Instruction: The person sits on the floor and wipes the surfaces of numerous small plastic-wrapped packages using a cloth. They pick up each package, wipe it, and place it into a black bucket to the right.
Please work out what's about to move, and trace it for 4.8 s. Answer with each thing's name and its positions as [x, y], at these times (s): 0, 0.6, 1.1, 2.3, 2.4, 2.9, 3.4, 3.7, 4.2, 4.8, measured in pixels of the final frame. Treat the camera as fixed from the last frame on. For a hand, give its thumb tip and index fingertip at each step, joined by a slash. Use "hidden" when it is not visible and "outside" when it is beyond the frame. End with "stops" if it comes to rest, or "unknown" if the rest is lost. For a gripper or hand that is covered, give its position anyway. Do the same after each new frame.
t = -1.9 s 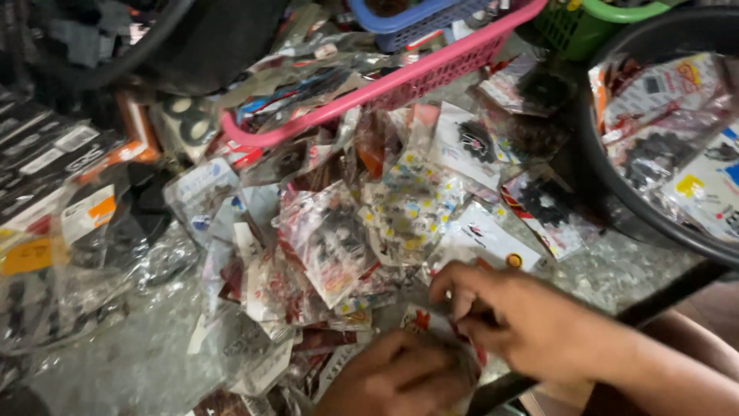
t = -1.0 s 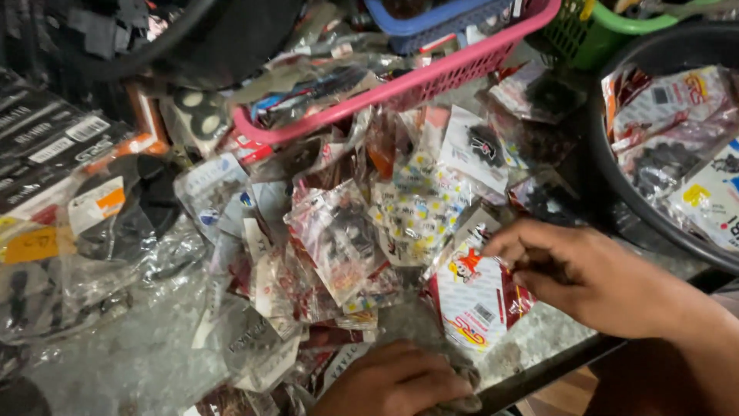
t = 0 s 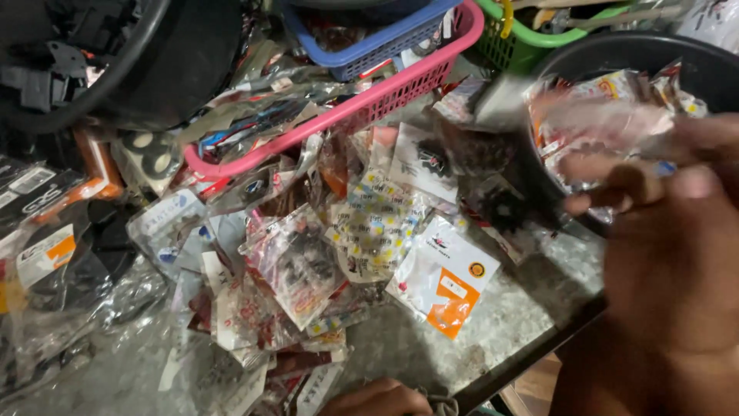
grey-brown wiping cloth: [439, 406] [434, 414] [396, 371] outside outside [431, 411] [425, 405] [423, 410] outside outside
red and white GRS sprocket package: [589, 121] [551, 126] stops
white and orange racing parts package: [445, 277] [432, 286] [421, 360] [404, 358] [440, 303] [586, 176] stops
white and blue MBI package: [375, 225] [375, 225] [375, 225] [375, 225] [375, 225] [375, 225] [354, 233] [410, 190] [436, 195] [436, 228]
white and blue MBI package: hidden hidden hidden hidden hidden hidden hidden hidden [449, 268] [436, 298]
left hand: [411, 409]/outside outside [404, 400]/[411, 377] outside outside outside outside outside outside outside
right hand: [655, 193]/[664, 146] [466, 266]/[443, 227] [434, 324]/[391, 295] [423, 334]/[369, 314] [457, 290]/[418, 285] [436, 286]/[434, 263] [390, 274]/[366, 215] [441, 219]/[425, 193] [468, 252]/[450, 221] [456, 256]/[453, 244]

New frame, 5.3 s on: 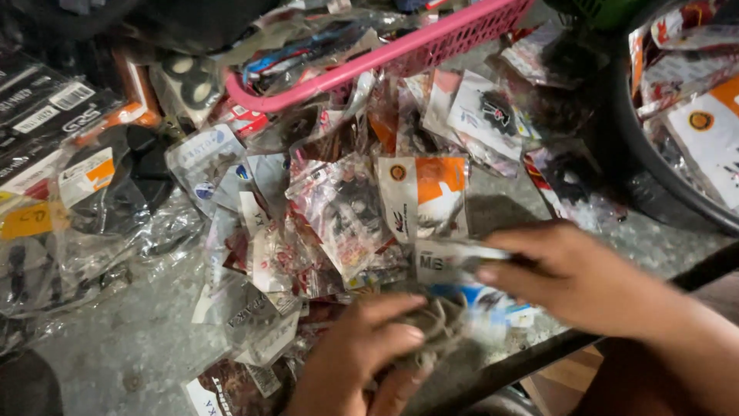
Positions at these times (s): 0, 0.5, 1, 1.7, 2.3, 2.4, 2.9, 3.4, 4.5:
grey-brown wiping cloth: [436, 329] [448, 370] [446, 387] [453, 377] [449, 365] [448, 365] [455, 364] [471, 352] [417, 367]
white and blue MBI package: [460, 277] [442, 321] [421, 310] [445, 311] hidden hidden hidden hidden hidden
white and blue MBI package: [492, 259] [492, 259] [492, 259] [492, 259] [492, 259] [492, 259] [502, 263] [457, 283] [464, 340]
left hand: [432, 365]/[416, 336] [460, 395]/[473, 385] [444, 393]/[455, 368] [423, 377]/[434, 376] [431, 364]/[435, 366] [434, 371]/[435, 364] [437, 387]/[463, 356] [462, 389]/[468, 376] [416, 374]/[431, 299]
right hand: [496, 271]/[479, 268] [485, 301]/[462, 312] [478, 258]/[459, 245] [457, 291]/[453, 260] [626, 243]/[636, 202] [553, 279]/[544, 245] [511, 278]/[488, 221] [491, 290]/[470, 294] [454, 380]/[421, 342]

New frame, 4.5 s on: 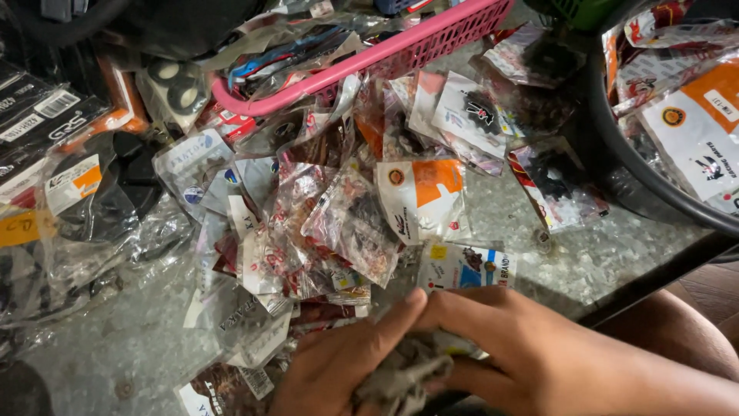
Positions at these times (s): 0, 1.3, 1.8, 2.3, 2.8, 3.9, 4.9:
grey-brown wiping cloth: [404, 372] [405, 339] [449, 388] [431, 370] [413, 373] [378, 385] [360, 355]
white and blue MBI package: [450, 344] hidden [427, 347] [466, 313] [507, 278] [625, 35] [625, 35]
white and blue MBI package: [468, 268] [471, 287] [437, 354] [463, 325] [490, 296] hidden hidden
white and orange racing parts package: [423, 200] [423, 200] [423, 200] [423, 200] [423, 200] [422, 201] [315, 273]
left hand: [403, 380]/[418, 302] [403, 381]/[401, 286] [445, 393]/[413, 288] [411, 401]/[423, 361] [404, 377]/[419, 317] [398, 380]/[398, 374] [329, 313]/[327, 277]
right hand: [443, 384]/[408, 346] [507, 287]/[484, 245] [463, 351]/[455, 353] [446, 413]/[418, 337] [525, 286]/[520, 227] [430, 233]/[434, 158] [382, 392]/[372, 270]

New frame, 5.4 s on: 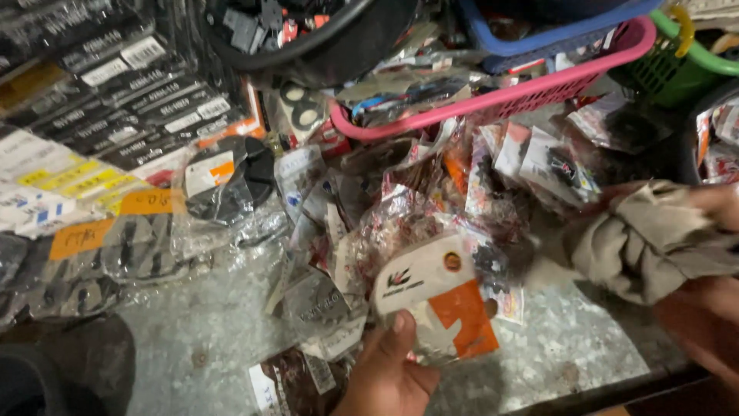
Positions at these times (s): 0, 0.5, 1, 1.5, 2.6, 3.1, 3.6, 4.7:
grey-brown wiping cloth: [635, 243] [479, 345] [494, 359] [491, 307] [582, 330] [570, 348] stops
white and orange racing parts package: [436, 300] [462, 333] [468, 327] [446, 299] [477, 323] [568, 337] outside outside
left hand: [400, 321]/[433, 295] [479, 385]/[511, 341] [487, 391]/[498, 351] [440, 345]/[450, 305] [462, 348]/[468, 316] [489, 380]/[471, 299] [474, 357]/[490, 343] [488, 391]/[506, 386]
right hand: [649, 226]/[610, 203] [459, 385]/[443, 322] [474, 400]/[443, 332] [490, 386]/[463, 336] [602, 298]/[580, 251] [632, 358]/[621, 358] [593, 288]/[583, 266] [606, 225]/[595, 226]

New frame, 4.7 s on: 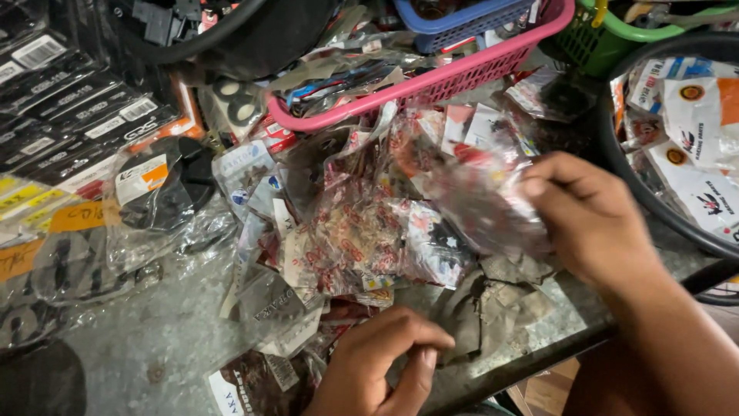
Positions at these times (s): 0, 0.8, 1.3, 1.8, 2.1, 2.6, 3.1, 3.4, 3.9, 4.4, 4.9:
grey-brown wiping cloth: [494, 303] [494, 303] [493, 273] [560, 300] [473, 338] [488, 312] [541, 216] [541, 216] [541, 216] [525, 240] [466, 333]
clear red-printed sprocket bag: [485, 206] [452, 305] [404, 264] [414, 286] [410, 335] [442, 343] [507, 333] [489, 305] hidden hidden hidden
red and white GRS sprocket package: [471, 179] [419, 292] [364, 271] [375, 292] [399, 321] [416, 330] [415, 315] [372, 286] [407, 280] [413, 276] [427, 326]
left hand: [428, 359]/[444, 351] [429, 343]/[437, 297] [387, 298]/[383, 260] [404, 315]/[382, 267] [426, 351]/[424, 313] [456, 367]/[451, 335] [431, 355]/[414, 306] [387, 311]/[362, 270] [376, 301]/[402, 266] [374, 299]/[413, 266] [447, 354]/[468, 324]
right hand: [530, 188]/[521, 191] [478, 255]/[464, 260] [471, 352]/[469, 272] [589, 290]/[563, 255] [467, 361]/[424, 302] [491, 319]/[480, 269] [518, 364]/[492, 306] [561, 281]/[554, 293] [523, 291]/[509, 245] [560, 252]/[541, 209] [449, 358]/[414, 286]

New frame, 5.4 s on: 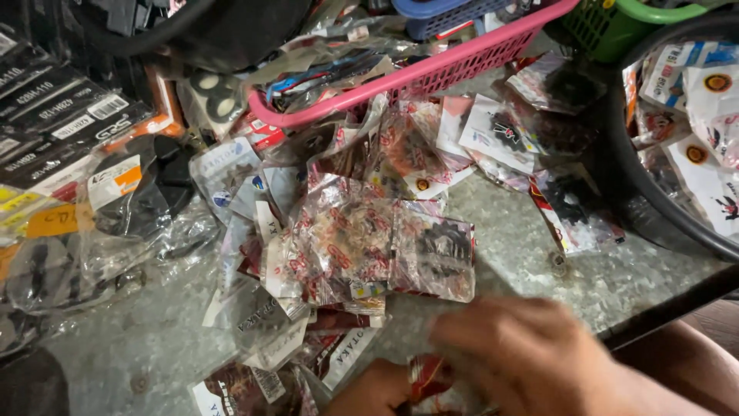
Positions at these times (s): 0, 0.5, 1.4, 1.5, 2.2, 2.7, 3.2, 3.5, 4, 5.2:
grey-brown wiping cloth: [479, 381] [526, 330] [556, 306] stops
red and white GRS sprocket package: [430, 384] [453, 391] [554, 251] [556, 248] outside [506, 405] [499, 403] [497, 404] hidden hidden
red and white GRS sprocket package: [433, 252] [433, 252] [433, 252] [433, 252] [433, 252] [433, 252] [433, 252] [433, 252] [433, 252] [402, 295]
left hand: outside/[458, 364] [447, 414]/[453, 323] [401, 341]/[411, 317] [401, 341]/[412, 323] [388, 340]/[402, 330] [390, 343]/[401, 337] [390, 342]/[401, 336] [391, 344]/[403, 339] [385, 342]/[396, 333] [398, 345]/[402, 292]
right hand: [462, 350]/[447, 320] [501, 399]/[468, 335] [575, 279]/[545, 246] [578, 277]/[552, 245] outside outside/[536, 407] outside/[543, 408] outside/[535, 405] [550, 272]/[542, 240] [470, 333]/[450, 262]

